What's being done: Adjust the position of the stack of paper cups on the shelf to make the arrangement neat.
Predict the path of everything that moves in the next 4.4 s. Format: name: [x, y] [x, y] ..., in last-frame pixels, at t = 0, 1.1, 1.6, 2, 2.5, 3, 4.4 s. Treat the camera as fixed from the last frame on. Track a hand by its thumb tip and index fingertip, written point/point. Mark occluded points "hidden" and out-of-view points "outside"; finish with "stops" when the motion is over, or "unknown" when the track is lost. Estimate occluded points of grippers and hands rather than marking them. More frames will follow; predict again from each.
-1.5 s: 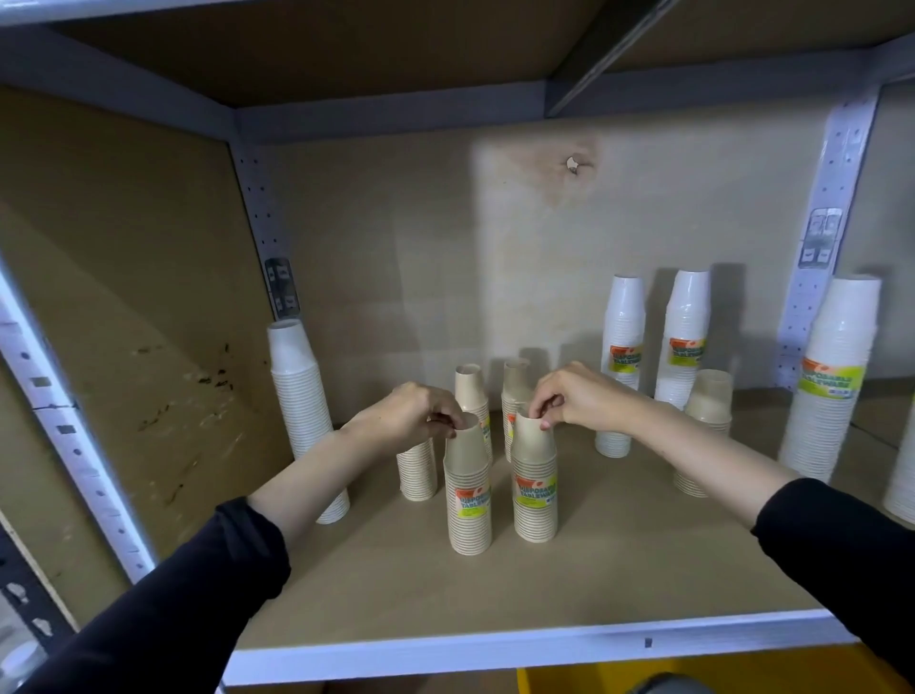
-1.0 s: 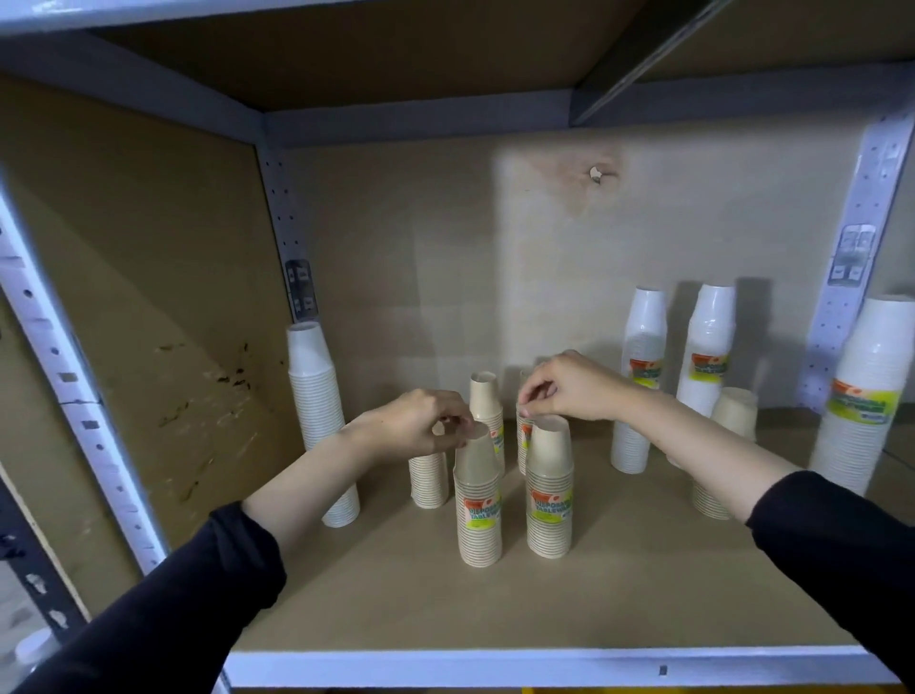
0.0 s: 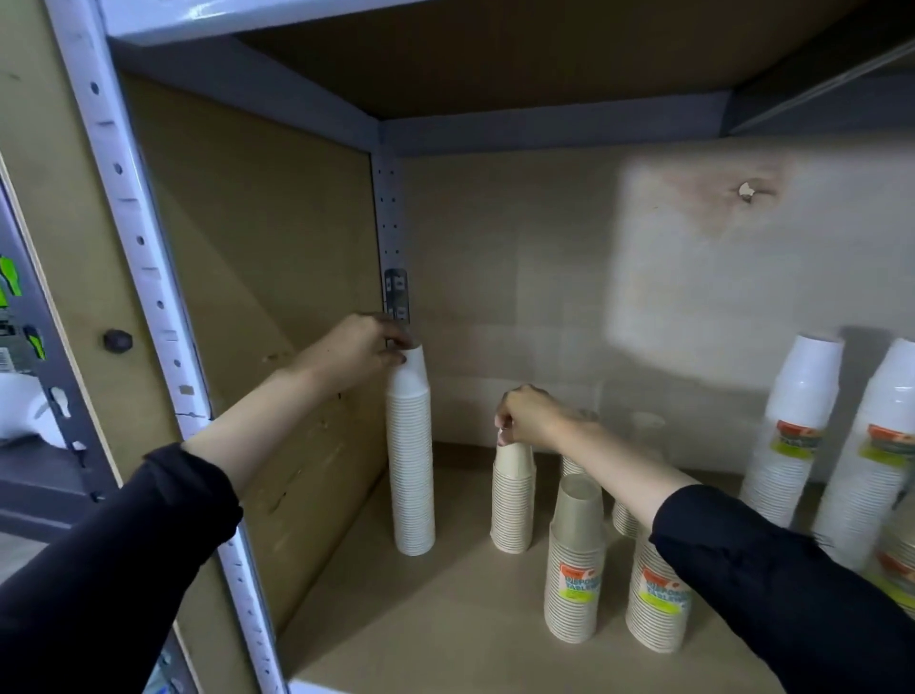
short stack of beige paper cups: [575, 561] [575, 561] [575, 561] [575, 561] [575, 561] [575, 561] [577, 535]
short stack of beige paper cups: [661, 584] [661, 584] [661, 584] [661, 584] [661, 584] [661, 584] [657, 550]
tall stack of white cups: [410, 451] [412, 465] [422, 469] [424, 470] [425, 470] [426, 458] [426, 458]
left hand: [402, 354]/[413, 337] [402, 372]/[418, 348] [430, 366]/[420, 351] [438, 365]/[422, 352] [443, 361]/[429, 352] [542, 401]/[532, 387] [595, 482]/[589, 457]
right hand: [500, 436]/[499, 426] [502, 437]/[496, 429] [513, 440]/[497, 438] [498, 443]/[490, 435] [509, 435]/[500, 429] [660, 448]/[654, 432] [633, 485]/[636, 461]

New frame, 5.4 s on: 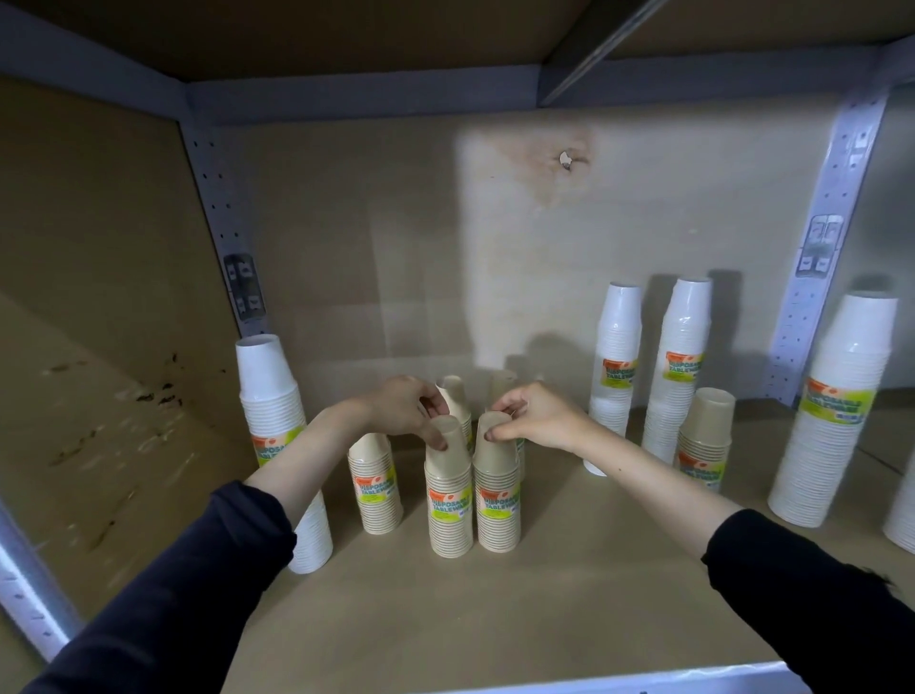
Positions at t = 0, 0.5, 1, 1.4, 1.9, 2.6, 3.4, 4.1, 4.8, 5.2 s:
short stack of beige paper cups: [448, 489] [439, 433] stops
short stack of beige paper cups: [496, 485] [502, 461] stops
short stack of beige paper cups: [453, 401] [453, 401] [453, 409] [479, 404] [597, 440] [494, 601] [441, 581] [437, 603] outside outside
short stack of beige paper cups: [503, 389] [503, 389] [505, 400] [529, 408] [680, 457] [567, 591] [500, 575] [501, 589] [536, 647] [536, 647]
left hand: [445, 443]/[446, 416] [444, 414]/[445, 393] [468, 397]/[448, 372] [488, 380]/[476, 362] [594, 387]/[584, 369] [497, 466]/[484, 443] [464, 478]/[454, 442] [452, 473]/[439, 425] [360, 435]/[337, 388] [377, 426]/[344, 415]
right hand: [483, 439]/[487, 414] [501, 384]/[510, 370] [485, 394]/[506, 367] [515, 391]/[525, 381] [637, 407]/[656, 396] [521, 468]/[540, 440] [475, 473]/[497, 434] [483, 452]/[504, 425] [697, 416]/[712, 385] [717, 410]/[749, 378]

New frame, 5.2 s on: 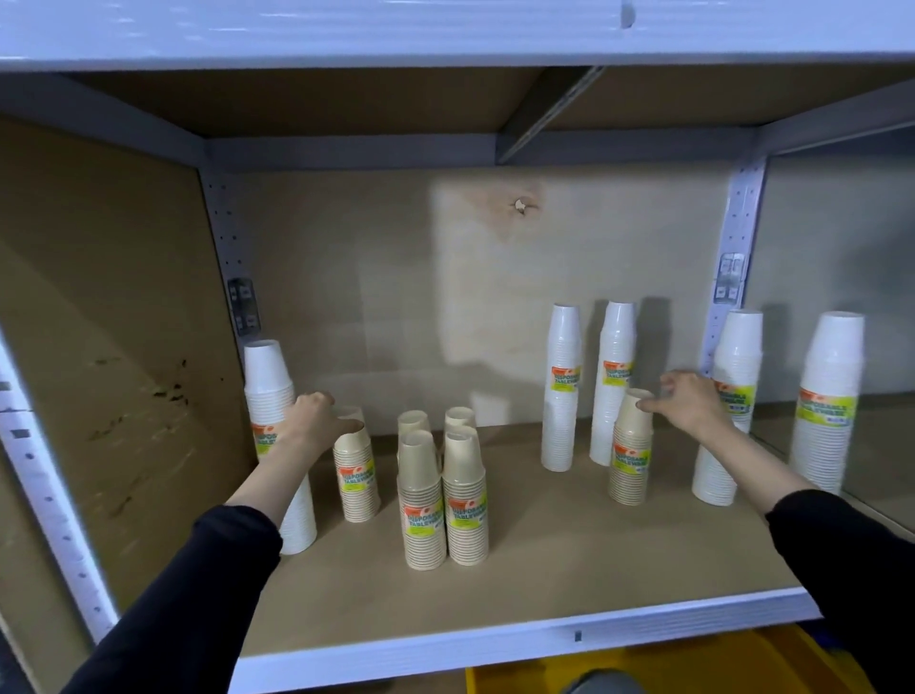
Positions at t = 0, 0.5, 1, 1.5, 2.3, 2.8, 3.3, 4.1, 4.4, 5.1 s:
short stack of beige paper cups: [355, 467] [354, 466] [356, 464] [356, 474] [401, 554] [421, 542] [421, 539] [421, 537] [415, 526] [415, 526]
short stack of beige paper cups: [631, 449] [632, 449] [631, 449] [600, 463] [495, 531] [474, 533] [472, 532] stops
left hand: [360, 420]/[331, 412] [361, 417]/[332, 421] [361, 414]/[334, 418] [362, 426]/[333, 418] [411, 483]/[393, 464] [436, 485]/[410, 458] [424, 544]/[405, 494] [431, 546]/[398, 499] [404, 518]/[389, 481] [518, 334]/[505, 319]
right hand: [637, 403]/[664, 379] [625, 409]/[647, 400] [621, 409]/[642, 402] [590, 426]/[610, 421] [478, 485]/[490, 455] [454, 499]/[469, 464] [463, 549]/[480, 508] [465, 547]/[480, 508] [498, 545]/[502, 493] [616, 371]/[624, 352]

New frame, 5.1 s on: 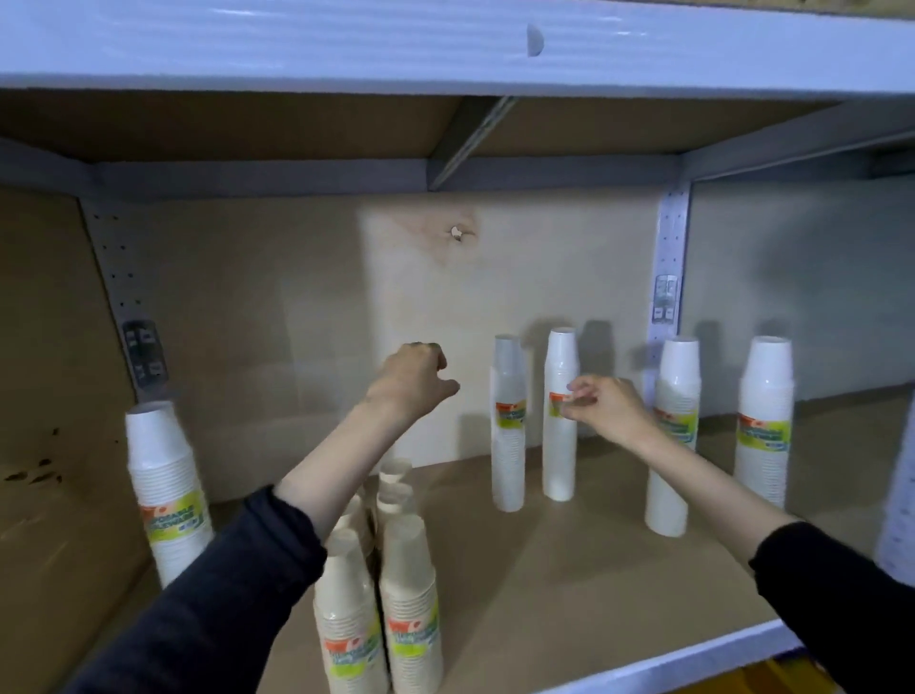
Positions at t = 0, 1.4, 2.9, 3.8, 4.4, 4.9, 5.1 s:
tall stack of white cups: [508, 424] [494, 443] [476, 468] [477, 453] stops
tall stack of white cups: [560, 414] [542, 426] [520, 456] [552, 413] stops
left hand: [453, 376]/[440, 359] [497, 369]/[480, 362] [477, 397]/[456, 373] [527, 340]/[515, 314] [698, 351]/[659, 325] [702, 365]/[667, 353] [700, 370]/[672, 359]
right hand: [560, 408]/[568, 386] [520, 366]/[537, 361] [509, 437]/[514, 414] [564, 445]/[577, 412] [757, 352]/[779, 324] [742, 359]/[767, 347] [732, 362]/[749, 356]

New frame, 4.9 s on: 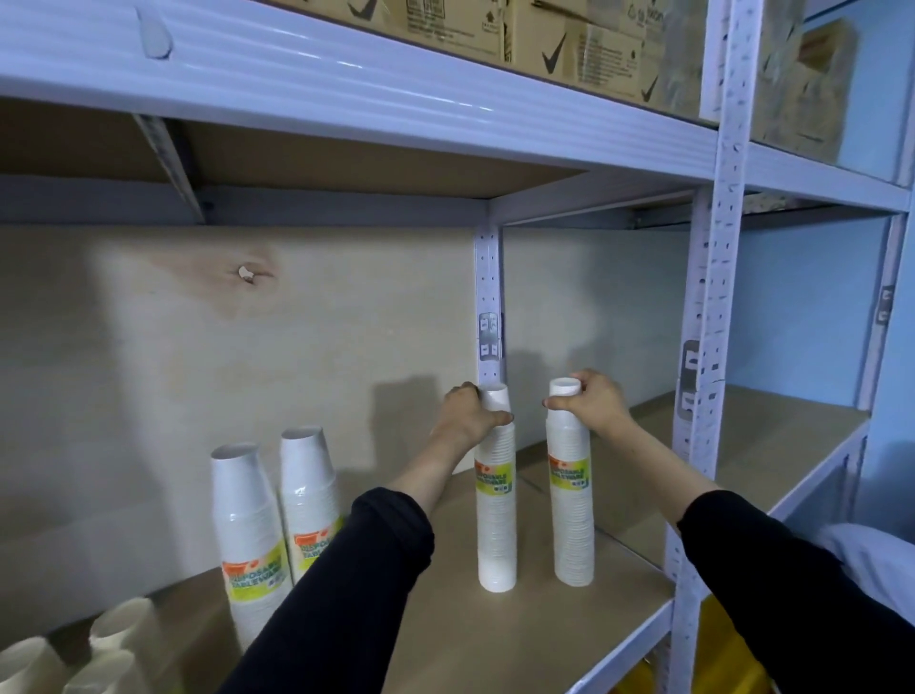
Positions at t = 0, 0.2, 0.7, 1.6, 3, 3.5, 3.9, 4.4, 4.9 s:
tall stack of white cups: [495, 486] [497, 489] [429, 529] [252, 647] [253, 646] [242, 634] stops
tall stack of white cups: [569, 481] [563, 483] [496, 525] [326, 631] [317, 621] [299, 623] stops
left hand: [510, 413]/[480, 401] [508, 419]/[484, 408] [438, 422]/[406, 410] [272, 520]/[208, 501] [247, 537]/[210, 487] outside outside outside outside
right hand: [544, 402]/[565, 386] [535, 407]/[550, 398] [462, 421]/[473, 402] [286, 524]/[313, 487] [315, 501]/[331, 463] [48, 475]/[65, 428] outside outside outside

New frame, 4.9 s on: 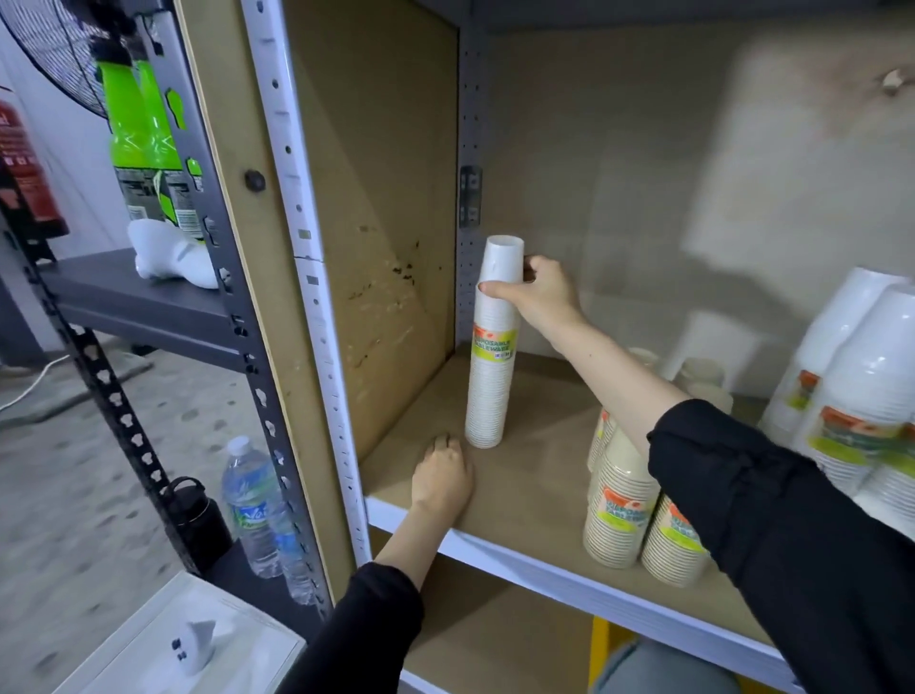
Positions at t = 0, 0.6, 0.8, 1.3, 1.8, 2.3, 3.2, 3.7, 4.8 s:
tall stack of white cups: [493, 345] [547, 397] [606, 455] outside outside outside [877, 465] [875, 464] [867, 458]
left hand: [458, 455]/[452, 440] [468, 477]/[466, 458] [504, 519]/[504, 477] [718, 675]/[726, 615] [770, 597]/[747, 555] [774, 601]/[739, 539] [777, 600]/[746, 544] [777, 598]/[750, 547] [798, 609]/[740, 532]
right hand: [480, 282]/[506, 269] [532, 303]/[566, 297] [591, 336]/[625, 321] outside outside outside [801, 569]/[872, 544] [803, 597]/[863, 565] [823, 620]/[906, 576]

